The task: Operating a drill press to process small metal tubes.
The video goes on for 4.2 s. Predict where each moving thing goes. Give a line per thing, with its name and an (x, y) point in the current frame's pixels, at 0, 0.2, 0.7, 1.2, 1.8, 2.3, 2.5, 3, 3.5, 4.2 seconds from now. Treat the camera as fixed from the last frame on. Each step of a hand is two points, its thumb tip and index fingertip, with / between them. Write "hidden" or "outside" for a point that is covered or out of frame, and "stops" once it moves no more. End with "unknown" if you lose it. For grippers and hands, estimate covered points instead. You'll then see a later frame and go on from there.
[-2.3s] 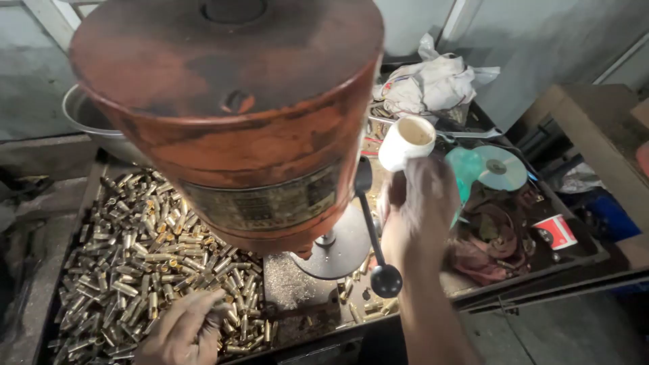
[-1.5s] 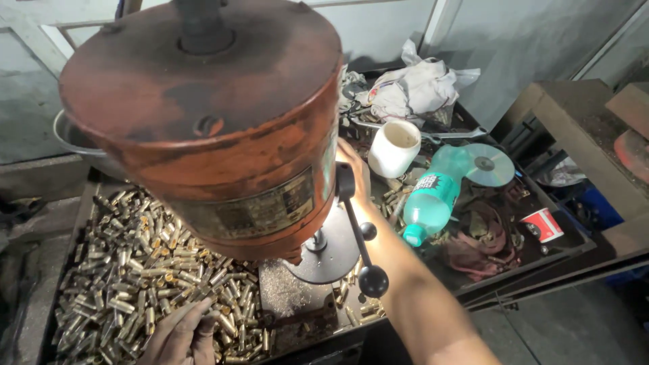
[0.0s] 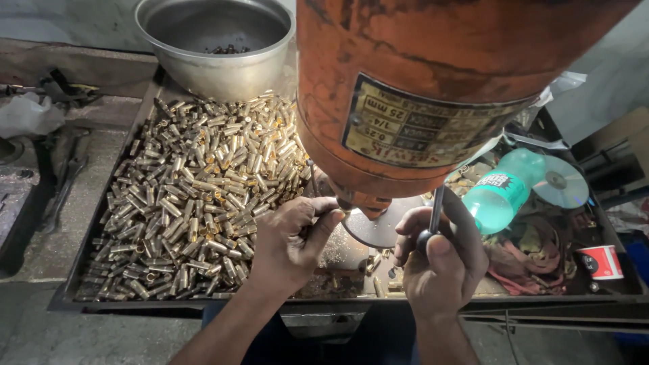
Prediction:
drill press feed lever with black knob: (433, 228) (431, 225) (455, 237) (456, 235) (459, 237) (450, 233) (452, 233) (452, 235) (437, 232) (434, 229)
small brass tube: (343, 213) (343, 215) (339, 211) (215, 3) hidden hidden hidden hidden hidden hidden
small brass tube: hidden hidden hidden hidden hidden (292, 192) (326, 215) (331, 209) (339, 216) (340, 217)
left hand: (339, 216)/(334, 204) (339, 217)/(335, 207) (336, 220)/(335, 205) outside (264, 157)/(259, 143) (280, 192)/(280, 194) (319, 226)/(319, 214) (327, 219)/(325, 204) (336, 223)/(331, 209) (339, 223)/(334, 208)
right hand: (445, 242)/(447, 186) (435, 230)/(443, 183) (494, 285)/(442, 186) (502, 288)/(429, 200) (505, 285)/(431, 199) (502, 280)/(429, 198) (503, 279)/(428, 199) (510, 296)/(425, 196) (446, 249)/(432, 193) (435, 234)/(429, 195)

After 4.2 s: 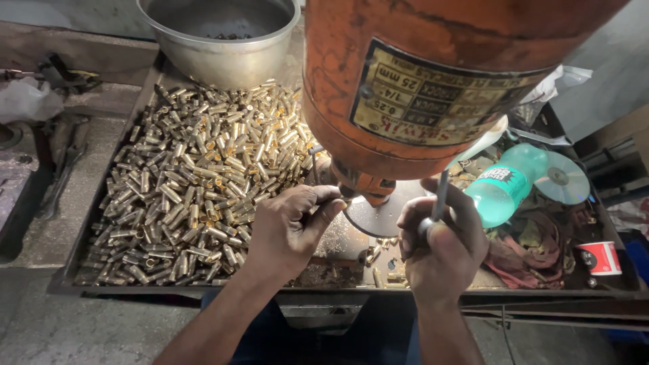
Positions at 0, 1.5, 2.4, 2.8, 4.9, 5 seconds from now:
drill press feed lever with black knob: (436, 215) (459, 220) (432, 207) (452, 217) (484, 218) (484, 218)
small brass tube: hidden (326, 200) (343, 199) (340, 198) hidden hidden
left hand: (341, 207)/(337, 193) (321, 202)/(319, 193) (340, 207)/(336, 192) (339, 205)/(338, 191) (242, 167)/(226, 153) (243, 170)/(227, 158)
right hand: (438, 218)/(432, 181) (504, 263)/(429, 179) (435, 220)/(435, 179) (471, 216)/(444, 195) (628, 341)/(570, 328) (587, 307)/(544, 293)

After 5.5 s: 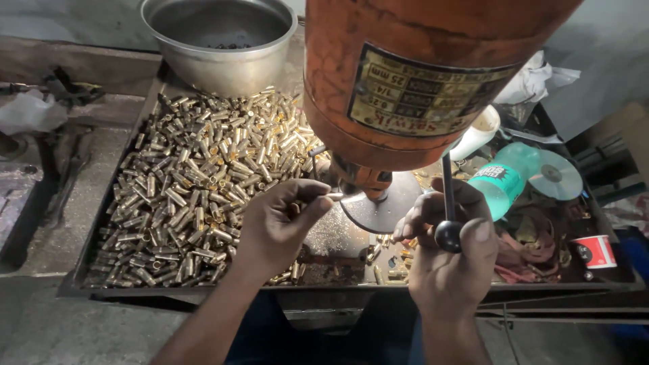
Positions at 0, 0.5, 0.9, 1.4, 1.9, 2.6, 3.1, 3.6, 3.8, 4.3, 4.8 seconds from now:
drill press feed lever with black knob: (450, 214) (428, 212) (421, 201) (446, 217) (447, 214) (447, 218) (430, 212) (422, 206) (421, 203) (445, 217) (446, 216)
small brass tube: hidden hidden hidden hidden hidden (327, 189) (337, 201) (339, 202) (340, 202) hidden hidden
left hand: (328, 202)/(328, 195) (335, 208)/(331, 196) (335, 209)/(331, 195) (308, 193)/(308, 183) (272, 175)/(260, 167) (321, 198)/(319, 184) (335, 208)/(332, 194) (335, 209)/(334, 196) (336, 210)/(335, 197) (272, 163)/(270, 160) (282, 158)/(285, 169)
right hand: (486, 225)/(444, 188) (445, 222)/(442, 172) (427, 212)/(439, 171) (498, 264)/(420, 178) (486, 260)/(417, 181) (494, 268)/(430, 174) (448, 230)/(438, 167) (429, 218)/(440, 168) (425, 215)/(438, 168) (484, 257)/(437, 170) (486, 253)/(438, 170)

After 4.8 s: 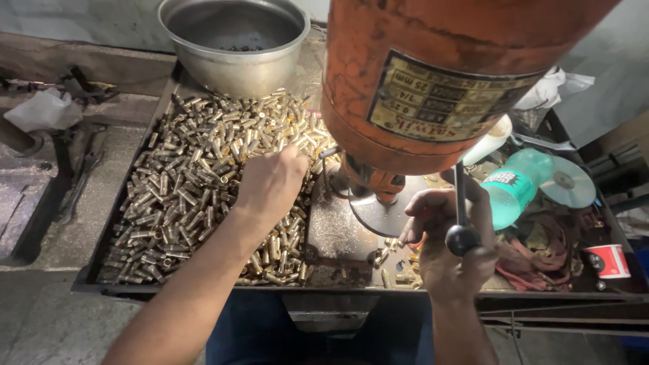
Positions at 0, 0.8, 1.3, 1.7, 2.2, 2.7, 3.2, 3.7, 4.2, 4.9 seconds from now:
drill press feed lever with black knob: (460, 218) (457, 219) (437, 211) (450, 220) (456, 217) (457, 220) (457, 219) (438, 211) (454, 223) (458, 220)
small brass tube: hidden hidden hidden hidden hidden (295, 148) (346, 198) (351, 202) (351, 202) hidden
left hand: (292, 156)/(294, 167) (344, 206)/(342, 194) (345, 209)/(343, 194) (345, 209)/(343, 195) (279, 141)/(276, 137) (295, 161)/(289, 153) (344, 206)/(342, 194) (348, 208)/(347, 195) (346, 210)/(345, 196) (293, 156)/(300, 157)
right hand: (502, 258)/(451, 171) (501, 259)/(438, 181) (443, 222)/(445, 176) (450, 228)/(447, 178) (494, 256)/(441, 175) (492, 254)/(441, 177) (497, 258)/(445, 175) (444, 223)/(446, 175) (468, 236)/(446, 181) (498, 258)/(441, 176)

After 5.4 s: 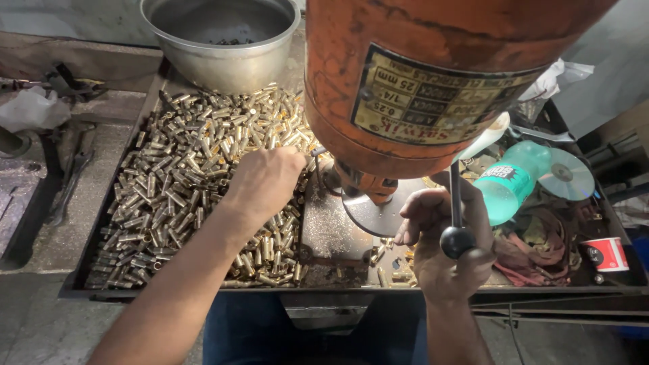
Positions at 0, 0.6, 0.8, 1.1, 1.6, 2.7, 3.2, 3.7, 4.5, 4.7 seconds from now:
drill press feed lever with black knob: (456, 220) (457, 219) (455, 219) (438, 214) (431, 206) (455, 221) (454, 220) (437, 214) (456, 221) (456, 220)
small brass tube: hidden hidden hidden hidden hidden hidden (336, 197) (346, 202) (325, 181) hidden
left hand: (290, 160)/(294, 166) (332, 205)/(331, 189) (338, 207)/(336, 192) (341, 207)/(336, 193) (341, 209)/(338, 194) (280, 166)/(284, 167) (334, 206)/(331, 192) (342, 209)/(335, 194) (309, 185)/(308, 177) (281, 156)/(280, 159)
right hand: (498, 263)/(440, 175) (497, 261)/(443, 173) (496, 261)/(441, 173) (449, 230)/(441, 174) (432, 217)/(444, 173) (497, 262)/(439, 176) (497, 262)/(437, 175) (447, 228)/(438, 176) (497, 258)/(441, 176) (494, 257)/(439, 175)

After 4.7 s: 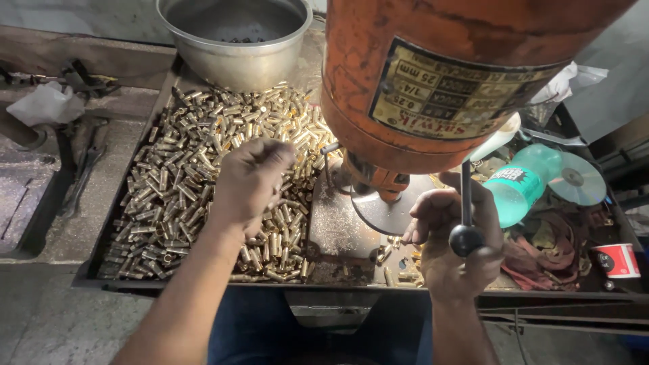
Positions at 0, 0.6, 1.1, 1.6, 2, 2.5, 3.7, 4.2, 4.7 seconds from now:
drill press feed lever with black knob: (467, 219) (465, 219) (468, 218) (467, 216) (467, 219) (446, 209) (471, 218) (469, 224) (470, 223)
small brass tube: hidden hidden hidden (324, 185) (348, 194) (354, 199) outside hidden hidden
left hand: (291, 153)/(290, 156) (289, 165)/(293, 174) (289, 169)/(295, 178) (322, 175)/(321, 177) (342, 203)/(341, 191) (348, 206)/(343, 193) outside (284, 117)/(282, 109) (300, 150)/(299, 150)
right hand: (506, 256)/(450, 175) (503, 255)/(448, 176) (507, 260)/(450, 176) (504, 256)/(447, 176) (504, 255)/(480, 166) (453, 230)/(448, 194) (509, 263)/(449, 185) (500, 259)/(446, 190) (504, 264)/(442, 190)

